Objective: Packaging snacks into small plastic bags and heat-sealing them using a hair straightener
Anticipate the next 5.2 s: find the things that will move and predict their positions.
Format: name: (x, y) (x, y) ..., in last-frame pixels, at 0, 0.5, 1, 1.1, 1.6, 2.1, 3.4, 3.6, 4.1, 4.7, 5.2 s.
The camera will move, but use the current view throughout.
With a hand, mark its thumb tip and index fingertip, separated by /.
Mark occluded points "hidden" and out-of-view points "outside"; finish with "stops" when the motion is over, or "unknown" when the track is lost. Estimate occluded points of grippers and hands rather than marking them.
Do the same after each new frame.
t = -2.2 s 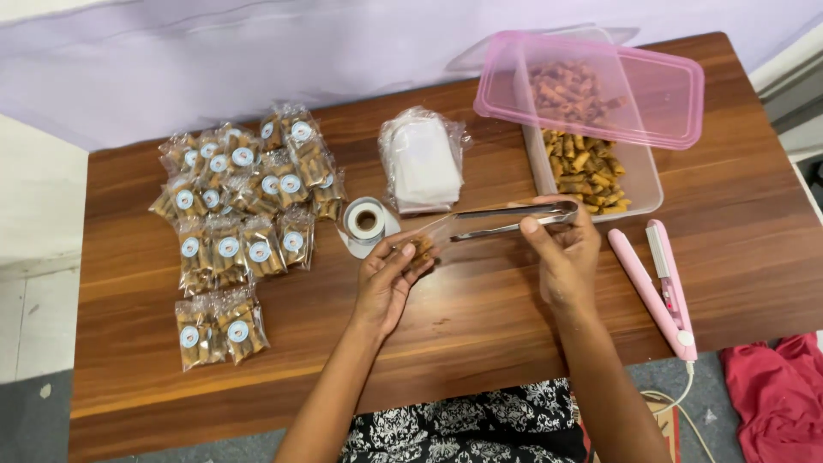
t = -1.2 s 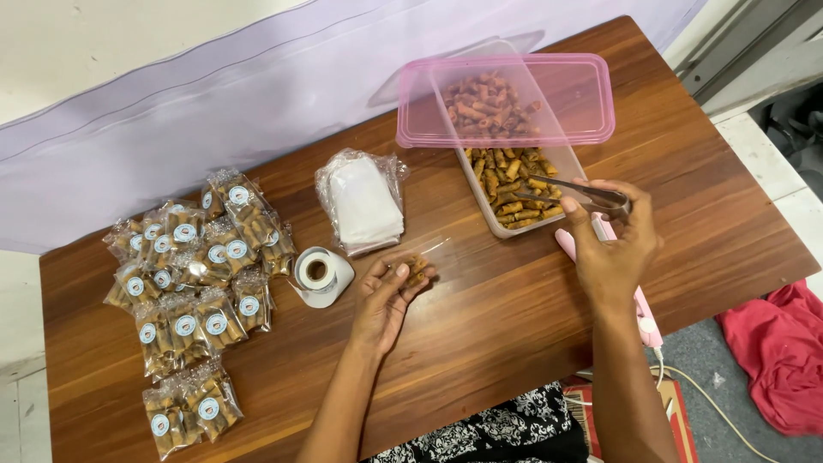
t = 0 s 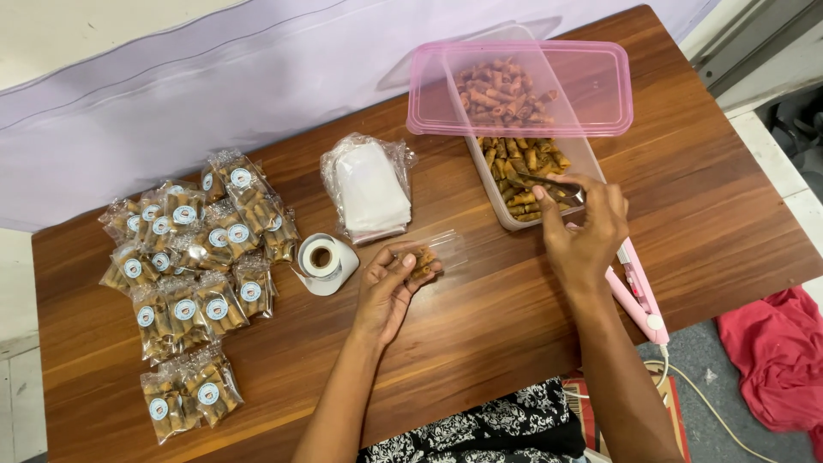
metal tongs: (550, 188) (576, 186) (574, 188) (579, 188) (565, 193) (559, 194) (590, 181) (607, 183) (528, 239) (483, 242) (466, 245)
small clear plastic snack bag: (430, 257) (429, 257) (427, 260) (426, 260) (428, 260) (429, 263) (427, 259) (426, 257) (412, 257) (397, 260) (397, 262)
small golden snack roll: hidden hidden hidden hidden hidden hidden (525, 182) (530, 180) (455, 248) (421, 264) (409, 270)
left hand: (412, 258)/(417, 243) (409, 257)/(416, 243) (405, 258)/(414, 244) (405, 259)/(415, 245) (402, 257)/(416, 243) (407, 259)/(415, 249) (405, 257)/(413, 246) (404, 259)/(410, 245) (386, 254)/(394, 248) (377, 255)/(383, 248) (375, 255)/(383, 248)
right hand: (537, 186)/(561, 184) (570, 181)/(601, 180) (569, 186)/(599, 182) (576, 185)/(605, 183) (558, 191)/(586, 189) (547, 195)/(568, 190) (588, 178)/(618, 166) (611, 177)/(642, 172) (529, 232)/(554, 221) (476, 238)/(497, 223) (459, 243)/(476, 225)

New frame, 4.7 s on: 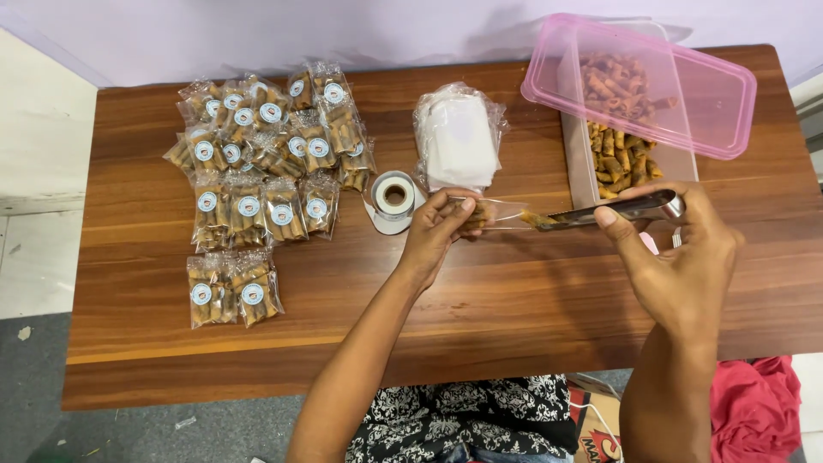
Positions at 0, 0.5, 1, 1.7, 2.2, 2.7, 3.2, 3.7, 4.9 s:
metal tongs: (611, 213) (597, 211) (589, 208) (589, 218) (600, 220) (578, 217) (571, 216) (565, 205) (568, 199)
small golden snack roll: (532, 220) (523, 222) (519, 223) (504, 224) hidden hidden hidden hidden hidden
right hand: (604, 207)/(635, 197) (590, 207)/(615, 193) (586, 205)/(609, 189) (591, 217)/(621, 206) (610, 219)/(641, 213) (586, 208)/(607, 206) (585, 207)/(601, 205) (571, 195)/(586, 185) (576, 190)/(595, 186)

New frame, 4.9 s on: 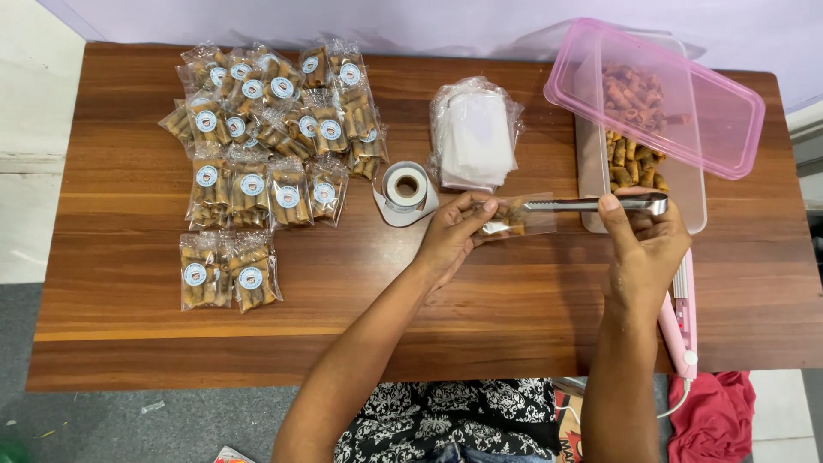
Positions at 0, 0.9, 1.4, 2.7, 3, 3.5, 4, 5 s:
metal tongs: (595, 205) (592, 209) (606, 221) (675, 250) (675, 250) (741, 234) (712, 176) (663, 168)
small clear plastic snack bag: (514, 216) (504, 208) (503, 209) (500, 219) (502, 217) (512, 224) (559, 239) (555, 244)
left hand: (494, 207)/(500, 206) (493, 209)/(489, 189) (501, 214)/(494, 193) (499, 214)/(494, 193) (500, 215)/(494, 194) (514, 224)/(509, 201) (555, 241)/(550, 220) (553, 244)/(548, 223)
right hand: (605, 196)/(624, 194) (604, 200)/(623, 198) (621, 217)/(646, 212) (681, 258)/(701, 262) (683, 259)/(703, 263) (735, 228)/(766, 242) (704, 171)/(737, 173) (650, 165)/(683, 171)

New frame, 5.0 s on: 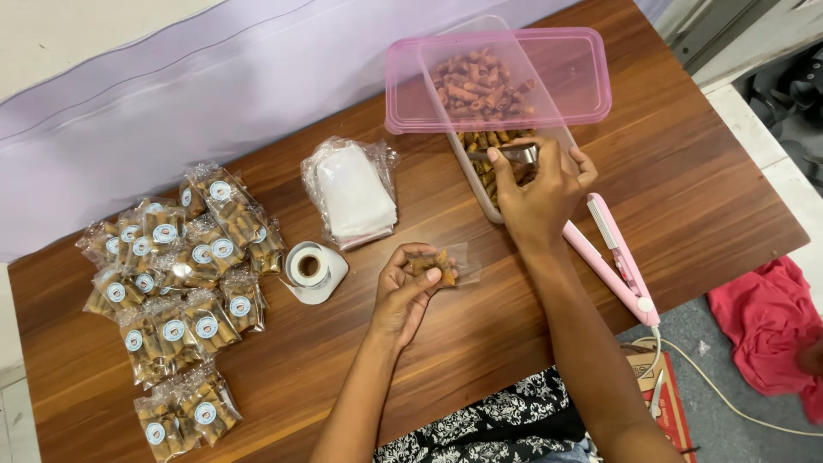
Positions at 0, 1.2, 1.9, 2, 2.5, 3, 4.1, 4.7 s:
metal tongs: (505, 154) (537, 193) (448, 272) (445, 272) (442, 270) (451, 262) (426, 270) (427, 263)
small clear plastic snack bag: (442, 268) (413, 265) (372, 280) (373, 282) (374, 288) (372, 292) (353, 281) (362, 284)
small golden snack roll: hidden (459, 186) (389, 282) (384, 283) (382, 286) (388, 283) (355, 278) (374, 278)
left hand: (437, 271)/(431, 249) (392, 264)/(393, 254) (350, 275)/(355, 266) (354, 278)/(357, 268) (356, 282)/(359, 270) (352, 283)/(356, 276) (337, 282)/(340, 269) (341, 283)/(344, 270)
right hand: (495, 155)/(522, 150) (544, 186)/(570, 184) (445, 265)/(464, 253) (440, 263)/(457, 255) (439, 265)/(455, 252) (449, 255)/(465, 242) (428, 262)/(448, 251) (427, 258)/(447, 245)

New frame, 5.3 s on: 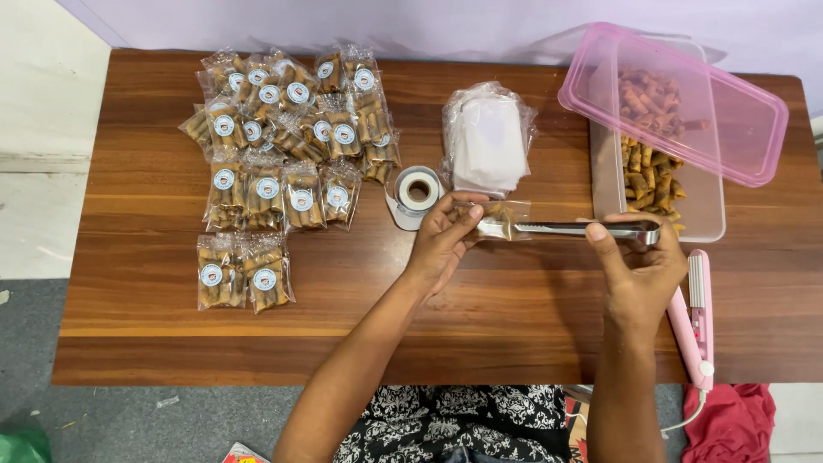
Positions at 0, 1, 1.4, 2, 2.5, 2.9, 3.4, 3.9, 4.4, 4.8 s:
metal tongs: (585, 230) (570, 228) (573, 225) (568, 222) (569, 223) (556, 226) (595, 222) (688, 223) (687, 229) (673, 214)
small clear plastic snack bag: (496, 220) (487, 222) (486, 217) (483, 215) (485, 215) (474, 215) (481, 219) (535, 253) (577, 263) (552, 248)
left hand: (481, 212)/(483, 201) (496, 234)/(482, 201) (493, 225)/(482, 194) (487, 223)/(477, 192) (491, 225)/(480, 191) (490, 224)/(473, 195) (498, 229)/(476, 200) (552, 266)/(531, 236) (592, 275)/(568, 245) (570, 257)/(538, 229)
right hand: (595, 224)/(616, 221) (585, 217)/(602, 214) (585, 219)/(600, 215) (579, 218)/(596, 212) (581, 217)/(594, 214) (565, 220)/(585, 214) (620, 224)/(638, 215) (707, 223)/(744, 235) (700, 223)/(745, 231) (651, 258)/(687, 252)

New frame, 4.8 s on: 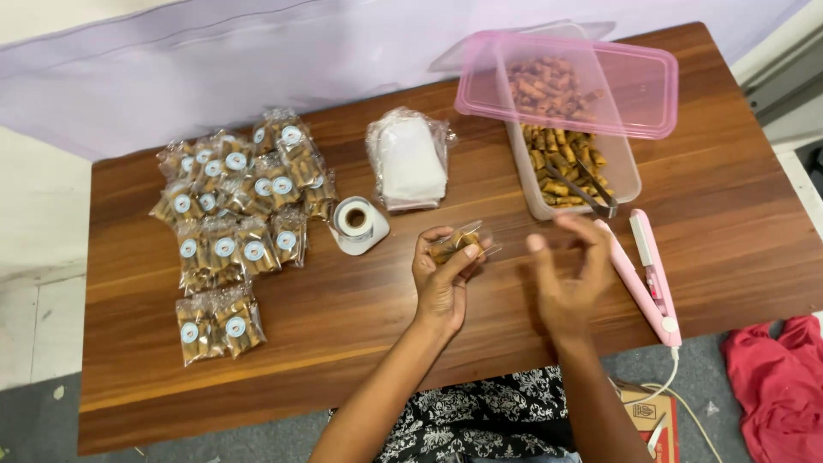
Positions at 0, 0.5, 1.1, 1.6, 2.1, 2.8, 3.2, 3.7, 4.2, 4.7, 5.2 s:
small clear plastic snack bag: (463, 244) (424, 261) (421, 255) (420, 257) (418, 267) stops
left hand: (478, 249)/(449, 230) (423, 263)/(413, 245) (414, 231)/(410, 219) (411, 233)/(406, 231) (409, 240)/(405, 242) (421, 248)/(419, 243) (413, 242)/(416, 241) (419, 241)/(414, 239) (416, 241)/(412, 242) (410, 236)/(412, 239) (420, 242)/(416, 228)
right hand: (534, 234)/(560, 221) (444, 246)/(449, 236) (424, 236)/(425, 219) (435, 235)/(431, 218) (427, 245)/(430, 233) (427, 246)/(431, 242) stops

